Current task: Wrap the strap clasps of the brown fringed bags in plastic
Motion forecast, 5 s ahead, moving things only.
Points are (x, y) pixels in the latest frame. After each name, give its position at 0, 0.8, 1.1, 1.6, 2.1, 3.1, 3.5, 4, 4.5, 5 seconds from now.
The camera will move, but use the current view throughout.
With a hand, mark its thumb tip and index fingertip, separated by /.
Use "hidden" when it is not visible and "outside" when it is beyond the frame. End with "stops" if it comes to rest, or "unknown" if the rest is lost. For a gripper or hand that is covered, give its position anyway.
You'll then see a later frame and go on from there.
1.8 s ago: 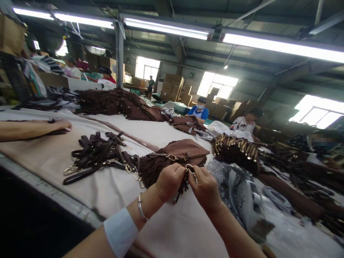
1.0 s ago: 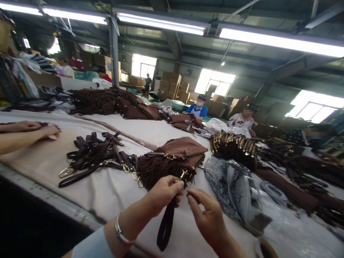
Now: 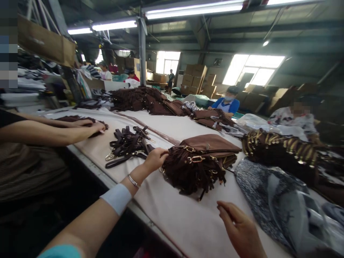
brown wrist strap with gold clasp: (162, 161) (167, 188) (217, 208) (242, 220) (260, 234) (229, 177) (238, 187) (211, 213) (205, 157) (234, 196)
left hand: (169, 157)/(171, 155) (182, 204)/(180, 207) (209, 192)/(204, 203) (222, 198)/(219, 202) (226, 195)/(223, 199) (213, 175)/(211, 177) (214, 171)/(212, 174) (214, 179)/(211, 174) (195, 151)/(196, 149) (161, 160)/(164, 161)
right hand: (220, 210)/(217, 206) (205, 224)/(202, 209) (210, 213)/(208, 197) (226, 212)/(219, 212) (228, 211)/(224, 200) (221, 178)/(218, 172) (222, 182)/(220, 175) (215, 224)/(208, 211) (216, 220)/(210, 214) (210, 232)/(206, 224)

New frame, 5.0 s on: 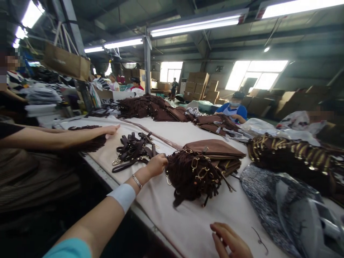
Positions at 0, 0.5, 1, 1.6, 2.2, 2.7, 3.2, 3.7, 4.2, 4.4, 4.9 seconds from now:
brown wrist strap with gold clasp: (166, 167) (164, 175) (164, 190) (173, 206) (233, 246) (236, 230) (244, 235) (249, 254) (243, 231) (235, 221) (215, 175)
left hand: (165, 164)/(168, 165) (162, 173)/(166, 172) (171, 170)/(175, 174) (196, 205)/(192, 200) (228, 215)/(223, 221) (220, 206)/(215, 212) (223, 196)/(217, 203) (222, 198)/(219, 207) (217, 183)/(217, 186) (213, 176)/(214, 175) (209, 173)/(209, 177)
right hand: (215, 236)/(210, 228) (211, 237)/(205, 228) (212, 234)/(205, 226) (216, 228)/(208, 224) (232, 212)/(225, 217) (224, 219)/(218, 209) (228, 211)/(223, 200) (228, 211)/(222, 205) (229, 204)/(224, 195) (224, 192)/(220, 188) (217, 177)/(215, 173)

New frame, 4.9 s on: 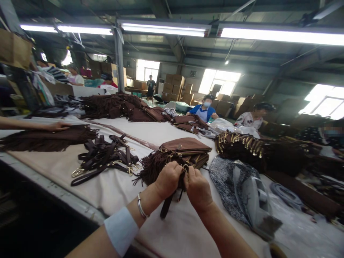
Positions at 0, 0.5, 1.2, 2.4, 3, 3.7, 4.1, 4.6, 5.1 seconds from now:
brown wrist strap with gold clasp: (167, 205) (167, 205) (157, 223) (163, 157) (165, 154) (150, 164) stops
brown wrist strap with gold clasp: (186, 172) (190, 190) (170, 222) (165, 160) (167, 162) (150, 167) stops
left hand: (181, 171)/(182, 174) (179, 170)/(180, 175) (181, 199)/(179, 195) (165, 164)/(168, 154) (165, 148)/(167, 146) (172, 181)/(176, 174) (169, 173)/(168, 174) (171, 173)/(170, 176) (175, 179)/(176, 180)
right hand: (188, 173)/(187, 170) (189, 188)/(187, 181) (176, 224)/(172, 222) (192, 184)/(187, 180) (186, 167)/(187, 167) (186, 165)/(187, 164) (188, 171)/(189, 175) (183, 176)/(181, 179) (192, 178)/(191, 180)

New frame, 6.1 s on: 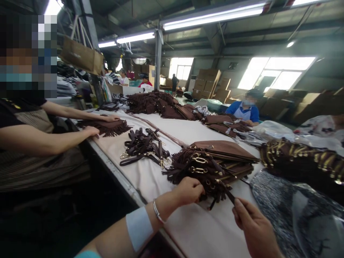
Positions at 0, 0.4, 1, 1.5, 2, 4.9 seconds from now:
brown wrist strap with gold clasp: (161, 151) (175, 173) (194, 169) (240, 224) (238, 227) hidden
left hand: (203, 185)/(202, 192) (164, 165)/(162, 167) (189, 165)/(186, 169) (231, 217)/(228, 218) (220, 203)/(213, 209) (167, 140)/(166, 143)
right hand: (235, 201)/(233, 201) (226, 209)/(224, 209) (235, 214)/(239, 197) (224, 218)/(220, 234) (225, 217)/(219, 211) (213, 237)/(205, 231)

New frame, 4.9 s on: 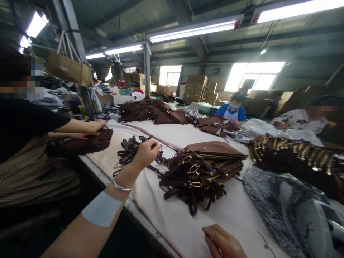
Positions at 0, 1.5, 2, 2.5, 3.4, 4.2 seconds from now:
brown wrist strap with gold clasp: (158, 158) (211, 190) (207, 190) (209, 200) (186, 159) hidden
left hand: (159, 146)/(159, 149) (205, 182)/(203, 186) (206, 184)/(201, 188) (206, 187)/(201, 191) (195, 164)/(195, 163) (163, 166)/(164, 166)
right hand: (210, 237)/(202, 232) (214, 193)/(210, 185) (210, 192)/(206, 181) (210, 206)/(211, 191) (205, 190)/(201, 180) (207, 223)/(203, 220)

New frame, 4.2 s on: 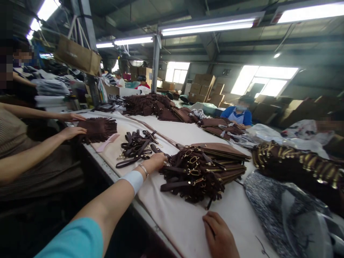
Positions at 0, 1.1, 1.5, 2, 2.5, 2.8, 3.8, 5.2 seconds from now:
brown wrist strap with gold clasp: hidden hidden (166, 156) (203, 211) (228, 251) outside (211, 215) (207, 188)
right hand: (207, 222)/(203, 218) (209, 224)/(204, 222) (209, 223)/(204, 221) (216, 203)/(211, 191) (221, 209)/(219, 217) (217, 210)/(212, 217) (216, 219)/(208, 213) (210, 190)/(206, 186)

